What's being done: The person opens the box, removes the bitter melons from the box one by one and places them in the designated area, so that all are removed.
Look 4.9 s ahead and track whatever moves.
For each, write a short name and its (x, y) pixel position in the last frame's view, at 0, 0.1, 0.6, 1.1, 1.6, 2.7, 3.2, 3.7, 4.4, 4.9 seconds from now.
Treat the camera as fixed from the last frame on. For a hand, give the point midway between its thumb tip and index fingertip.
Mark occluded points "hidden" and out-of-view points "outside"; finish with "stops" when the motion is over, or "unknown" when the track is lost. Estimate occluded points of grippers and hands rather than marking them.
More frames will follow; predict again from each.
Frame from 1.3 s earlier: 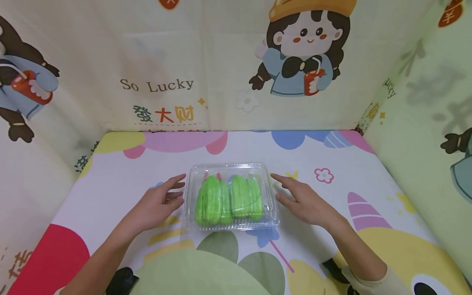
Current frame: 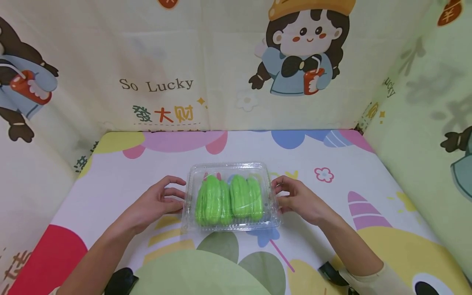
left hand: (183, 195) (183, 195) (183, 193) (183, 195) (184, 196) (187, 197) (188, 198) (188, 201) stops

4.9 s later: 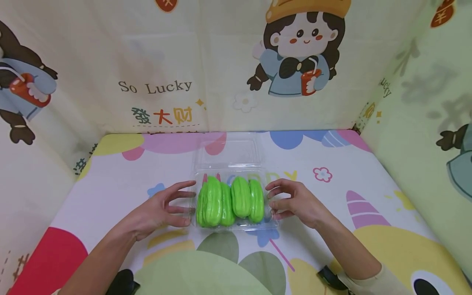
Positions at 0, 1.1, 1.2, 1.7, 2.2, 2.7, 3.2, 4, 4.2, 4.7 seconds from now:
green bitter melon: (241, 197) (241, 197) (241, 197) (241, 197) (240, 198) (239, 199) (239, 198) (240, 195) (243, 191) (255, 172)
right hand: (269, 200) (260, 189) (256, 189) (241, 190) (235, 194) (231, 204) (231, 203) (236, 199) (238, 195) (253, 175)

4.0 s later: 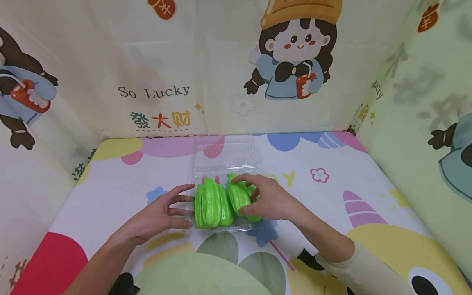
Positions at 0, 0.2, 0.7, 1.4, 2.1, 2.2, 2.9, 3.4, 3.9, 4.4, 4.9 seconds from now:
green bitter melon: (239, 195) (241, 191) (253, 172) (266, 157) (275, 154) (275, 154) (276, 160) stops
right hand: (235, 199) (237, 195) (251, 175) (267, 158) (277, 155) (278, 156) (278, 161) (279, 162) (279, 161) (281, 157) (280, 155)

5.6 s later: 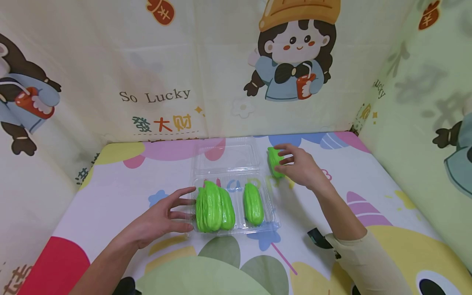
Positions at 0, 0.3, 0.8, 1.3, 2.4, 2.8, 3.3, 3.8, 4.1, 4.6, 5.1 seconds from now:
right hand: (275, 158) (271, 160) (266, 165) (259, 178) (250, 200) (250, 208) (249, 211) (246, 211) stops

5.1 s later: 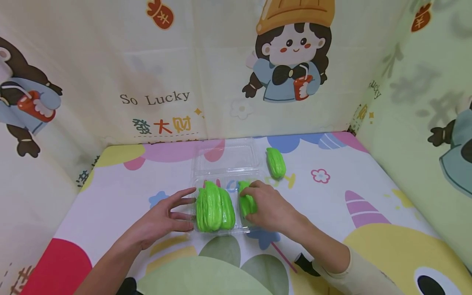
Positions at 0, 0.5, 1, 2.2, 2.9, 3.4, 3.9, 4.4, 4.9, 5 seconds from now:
green bitter melon: (248, 200) (250, 198) (255, 190) (278, 167) (287, 157) (293, 156) (292, 161) stops
right hand: (244, 209) (246, 206) (252, 200) (275, 168) (288, 155) (294, 156) (293, 161) stops

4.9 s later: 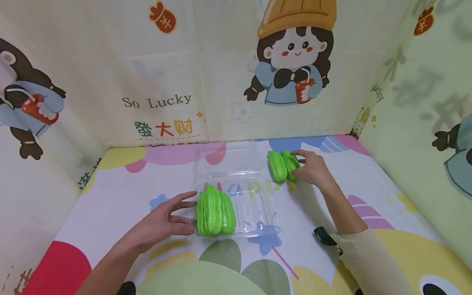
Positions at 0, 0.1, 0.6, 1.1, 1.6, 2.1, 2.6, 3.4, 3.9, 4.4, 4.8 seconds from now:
green bitter melon: (214, 210) (214, 210) (214, 210) (214, 210) (214, 210) (214, 210) (214, 210) (212, 208) (214, 207) (216, 205) (220, 201)
right hand: (292, 164) (291, 164) (286, 160) (267, 167) (246, 182) (228, 195) (213, 202) (203, 212) (203, 211) (208, 208) (212, 203)

